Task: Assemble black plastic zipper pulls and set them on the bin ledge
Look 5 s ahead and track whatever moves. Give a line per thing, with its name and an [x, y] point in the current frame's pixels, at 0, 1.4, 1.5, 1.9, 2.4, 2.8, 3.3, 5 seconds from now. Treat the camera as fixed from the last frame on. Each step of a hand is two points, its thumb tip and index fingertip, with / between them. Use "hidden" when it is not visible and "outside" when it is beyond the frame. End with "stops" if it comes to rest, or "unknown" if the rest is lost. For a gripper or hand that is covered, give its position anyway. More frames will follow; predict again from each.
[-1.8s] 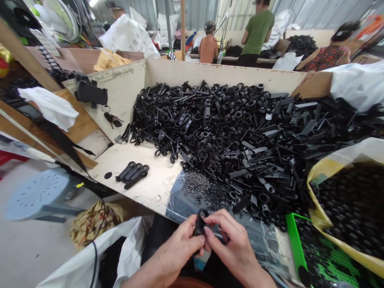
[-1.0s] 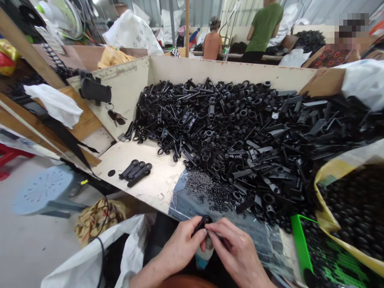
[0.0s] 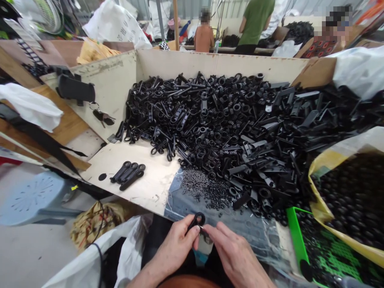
black plastic zipper pull: [197, 223] [196, 209] [197, 208] [196, 206] [197, 207] [198, 206] [200, 204] [185, 201]
thin metal pick tool: [205, 231] hidden hidden hidden [204, 219] [204, 219] [203, 219] hidden
left hand: [201, 225]/[200, 236] [202, 204]/[201, 196] [200, 206]/[203, 198] [200, 212]/[202, 195] [200, 213]/[200, 198] [200, 211]/[202, 198] [201, 211]/[204, 201] [176, 212]/[177, 197]
right hand: [217, 237]/[200, 230] [245, 196]/[243, 206] [244, 197]/[245, 207] [205, 215]/[204, 210] [205, 216]/[201, 209] [208, 220]/[203, 209] [210, 222]/[205, 206] [187, 210]/[190, 193]

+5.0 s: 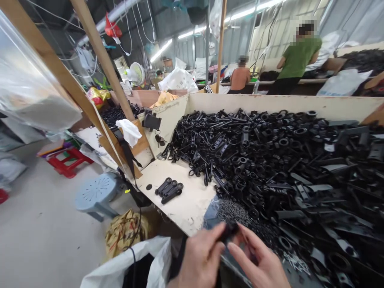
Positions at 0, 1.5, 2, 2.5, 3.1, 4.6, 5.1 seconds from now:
black plastic zipper pull: [228, 233] [175, 196] stops
black plastic zipper pull: hidden [206, 225] [198, 220] [216, 207] hidden [235, 193] [255, 252]
thin metal pick tool: hidden [215, 184] [233, 191] [256, 201] [317, 211] hidden [341, 278]
left hand: [220, 242]/[220, 225] [210, 208]/[211, 207] [204, 207]/[203, 204] [226, 198]/[224, 195] [220, 178]/[216, 173] [241, 197]/[243, 200] [269, 260]/[267, 237]
right hand: [231, 244]/[232, 226] [216, 185]/[217, 183] [216, 191]/[218, 188] [255, 202]/[254, 202] [301, 208]/[288, 209] unknown

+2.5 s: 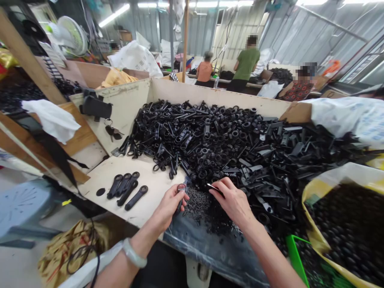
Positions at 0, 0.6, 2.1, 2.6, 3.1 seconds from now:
black plastic zipper pull: [179, 200] hidden [197, 183] [211, 234] outside
thin metal pick tool: [213, 187] [253, 188] hidden [264, 233] [249, 285]
left hand: [188, 189]/[187, 187] [184, 170]/[180, 166] [201, 186]/[203, 188] [221, 237]/[220, 217] outside/[225, 287]
right hand: [212, 188]/[211, 188] [243, 188]/[235, 190] unknown

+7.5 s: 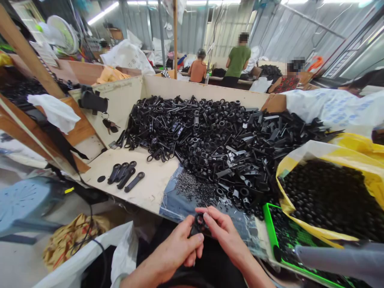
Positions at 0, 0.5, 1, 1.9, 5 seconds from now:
black plastic zipper pull: [197, 225] [196, 224] [181, 206] [179, 200] [196, 212]
thin metal pick tool: hidden hidden [222, 207] [190, 200] [211, 208]
left hand: [205, 235]/[204, 223] [204, 231]/[198, 220] [185, 208]/[184, 209] [187, 200]/[186, 205] [206, 224]/[204, 212]
right hand: [203, 214]/[194, 211] [199, 221]/[193, 213] [212, 209]/[208, 213] [192, 199]/[187, 203] [208, 214]/[207, 213]

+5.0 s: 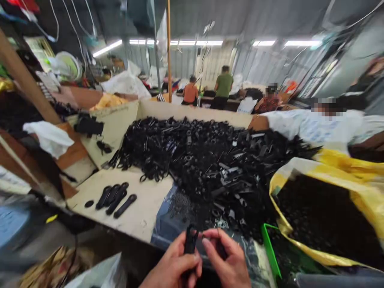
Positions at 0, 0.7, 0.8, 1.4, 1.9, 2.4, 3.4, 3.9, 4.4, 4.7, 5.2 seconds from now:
black plastic zipper pull: [190, 243] [186, 246] [187, 245] [182, 241] [182, 238] [180, 238] stops
thin metal pick tool: [206, 237] [196, 245] [195, 246] [187, 253] [189, 246] [187, 248] [185, 242] [183, 243] [182, 246] stops
left hand: [201, 258]/[198, 242] [189, 261]/[195, 255] [188, 261]/[194, 256] [186, 243]/[188, 252] [186, 238]/[187, 248] [185, 234]/[185, 249] [183, 235]/[184, 239] [185, 232]/[186, 239] [183, 233]/[184, 242] [182, 233]/[184, 240] [182, 236]/[184, 243]
right hand: [202, 245]/[202, 244] [195, 245]/[190, 247] [194, 246]/[189, 250] [195, 251]/[186, 242] [204, 259]/[187, 245] [207, 266]/[189, 245] [199, 258]/[188, 251] [201, 261]/[185, 242] [201, 265]/[185, 242] [202, 267]/[184, 245] [198, 267]/[183, 246]

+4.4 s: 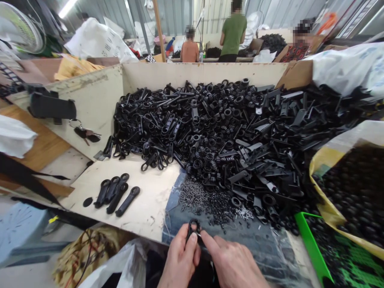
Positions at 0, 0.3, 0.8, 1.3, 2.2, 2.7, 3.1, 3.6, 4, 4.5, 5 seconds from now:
black plastic zipper pull: [193, 231] [194, 230] [194, 230] [194, 231] [189, 231] [192, 225] [201, 226] [207, 228] [209, 239] [206, 244] [178, 228]
thin metal pick tool: [199, 235] [199, 237] [199, 236] [211, 211] [232, 169] [226, 223] [230, 221] [231, 227] [233, 227] hidden hidden
black plastic pull cover piece: hidden hidden hidden hidden hidden [209, 238] [203, 229] hidden hidden hidden hidden
left hand: [199, 230]/[201, 234] [198, 230]/[199, 229] [198, 230]/[201, 233] [203, 232]/[202, 235] [190, 228]/[196, 212] [192, 227]/[197, 209] [205, 226]/[207, 212] [202, 233]/[202, 216] [212, 252]/[203, 217] [202, 258]/[192, 215] [166, 245]/[177, 237]
right hand: [223, 256]/[201, 231] [224, 259]/[201, 232] [219, 256]/[199, 234] [213, 245]/[204, 246] [238, 176]/[236, 177] [214, 225]/[212, 223] [208, 229]/[208, 230] [211, 232]/[217, 243] [214, 243]/[221, 246] [200, 249]/[201, 255] [169, 231]/[174, 223]

